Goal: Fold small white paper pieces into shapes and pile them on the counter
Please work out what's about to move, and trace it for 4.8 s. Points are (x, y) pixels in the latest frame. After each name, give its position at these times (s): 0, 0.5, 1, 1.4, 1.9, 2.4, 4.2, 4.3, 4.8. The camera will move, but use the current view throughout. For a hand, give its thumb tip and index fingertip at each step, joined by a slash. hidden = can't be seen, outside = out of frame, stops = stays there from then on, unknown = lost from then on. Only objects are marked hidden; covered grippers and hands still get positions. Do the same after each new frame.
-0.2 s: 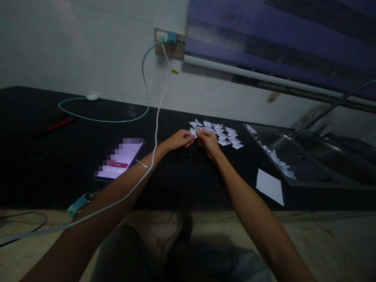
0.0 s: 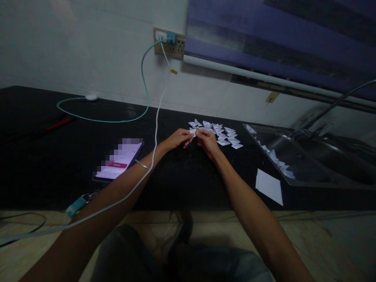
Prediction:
left hand: (198, 133)/(190, 143) (196, 132)/(192, 139) (195, 130)/(192, 137) (189, 123)/(188, 131) (187, 122)/(188, 128) (193, 128)/(193, 134) (199, 133)/(190, 144) (198, 133)/(190, 144) (196, 130)/(193, 142)
right hand: (195, 131)/(196, 134) (194, 133)/(196, 137) (193, 131)/(195, 135) (196, 130)/(197, 132) (193, 132)/(193, 134) (189, 137)/(194, 139) (195, 133)/(196, 133) (193, 135)/(194, 135) (191, 138)/(193, 138)

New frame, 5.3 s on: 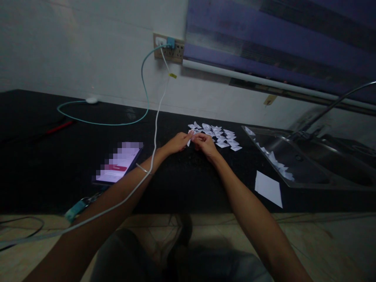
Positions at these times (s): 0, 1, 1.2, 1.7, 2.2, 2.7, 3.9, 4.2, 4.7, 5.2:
single white paper sheet: (268, 188) (268, 188) (268, 188) (268, 188) (268, 188) (268, 188) (261, 192) (245, 172) (241, 157) (186, 148)
stack of white paper sheets: (268, 189) (268, 189) (268, 189) (268, 189) (268, 189) (268, 189) (261, 193) (244, 174) (238, 169) (238, 169)
left hand: (195, 131)/(189, 146) (194, 133)/(190, 140) (193, 133)/(190, 140) (192, 140)/(192, 142) (192, 140)/(190, 138) (192, 141)/(190, 142) (192, 142)/(190, 145) (192, 143)/(190, 144) (195, 138)/(193, 143) (193, 127)/(195, 141)
right hand: (192, 139)/(193, 140) (192, 141)/(192, 142) (195, 139)/(194, 139) (195, 142)/(195, 144) (195, 142)/(193, 143) (197, 140)/(195, 137) (265, 213)/(256, 199) (247, 185)/(241, 180) (246, 148)/(243, 151) (190, 135)/(189, 138)

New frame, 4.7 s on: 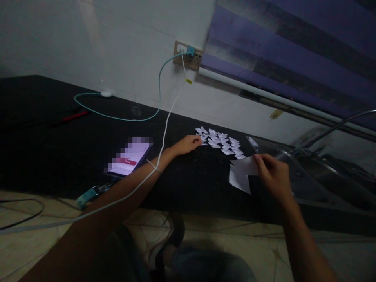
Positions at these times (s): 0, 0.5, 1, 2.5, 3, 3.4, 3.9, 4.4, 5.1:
single white paper sheet: (247, 166) (194, 151) (201, 137) (200, 139) (199, 138) (200, 136) (203, 139) (203, 136) (198, 142)
left hand: (202, 142)/(199, 147) (202, 131)/(201, 145) (199, 132)/(202, 135) (204, 139)/(202, 145) (203, 139)/(200, 145) (203, 139)/(200, 144) (202, 141)/(197, 145) (202, 138)/(195, 144) (202, 136)/(196, 147)
right hand: (252, 158)/(248, 161) (198, 139)/(197, 141) (203, 137)/(205, 132) (205, 137)/(205, 145) (204, 137)/(203, 145) (202, 138)/(202, 147) (205, 138)/(205, 146) (203, 140)/(204, 149) (200, 142)/(201, 153)

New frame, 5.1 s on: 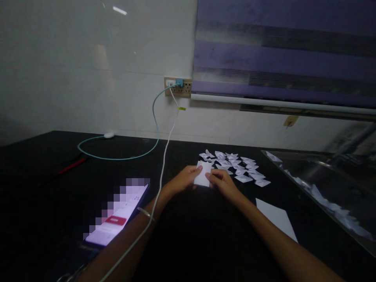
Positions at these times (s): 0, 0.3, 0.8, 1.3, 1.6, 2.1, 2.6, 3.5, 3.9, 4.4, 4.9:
left hand: (206, 165)/(203, 179) (202, 159)/(198, 177) (199, 157)/(204, 177) unknown
right hand: (205, 173)/(210, 186) (204, 174)/(209, 183) (206, 170)/(205, 170) (202, 176)/(202, 171) (203, 176)/(203, 173) (207, 167)/(206, 169) (207, 166)/(207, 171) (205, 170)/(205, 171) (206, 170)/(206, 172) (204, 171)/(201, 172) (205, 170)/(202, 176)

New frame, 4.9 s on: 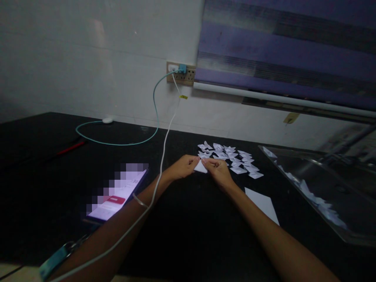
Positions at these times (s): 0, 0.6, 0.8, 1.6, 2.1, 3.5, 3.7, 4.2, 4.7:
left hand: (203, 159)/(196, 169) (202, 156)/(196, 167) (201, 155)/(198, 166) (204, 161)/(199, 170) (205, 162)/(200, 174) (203, 161)/(197, 171) (202, 160)/(196, 170) (200, 151)/(194, 171) (202, 155)/(198, 163)
right hand: (202, 160)/(199, 166) (197, 165)/(200, 151) (198, 165)/(197, 154) (203, 159)/(203, 162) (205, 158)/(205, 161) (201, 161)/(207, 157) (203, 160)/(207, 157) (205, 157)/(208, 159) (202, 164)/(202, 154)

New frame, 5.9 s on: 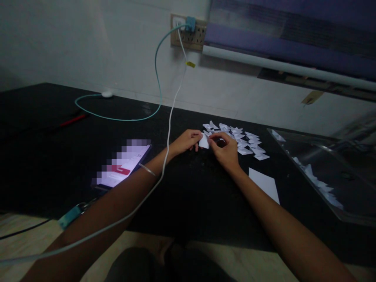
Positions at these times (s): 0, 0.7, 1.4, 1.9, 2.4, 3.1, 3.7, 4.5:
single white paper sheet: (204, 141) (204, 141) (204, 142) (201, 143) (203, 142) (208, 148) (207, 139) (204, 138)
left hand: (205, 136)/(203, 143) (205, 136)/(203, 143) (204, 137)/(203, 145) (207, 138)/(203, 145) (205, 137)/(202, 145) (212, 144)/(201, 154) (209, 140)/(204, 148) (211, 142)/(209, 145)
right hand: (209, 139)/(208, 138) (209, 142)/(203, 142) (208, 146)/(200, 146) (204, 143)/(203, 143) (204, 141)/(204, 148) (207, 139)/(207, 146) (206, 139)/(204, 135) (206, 143)/(208, 135)

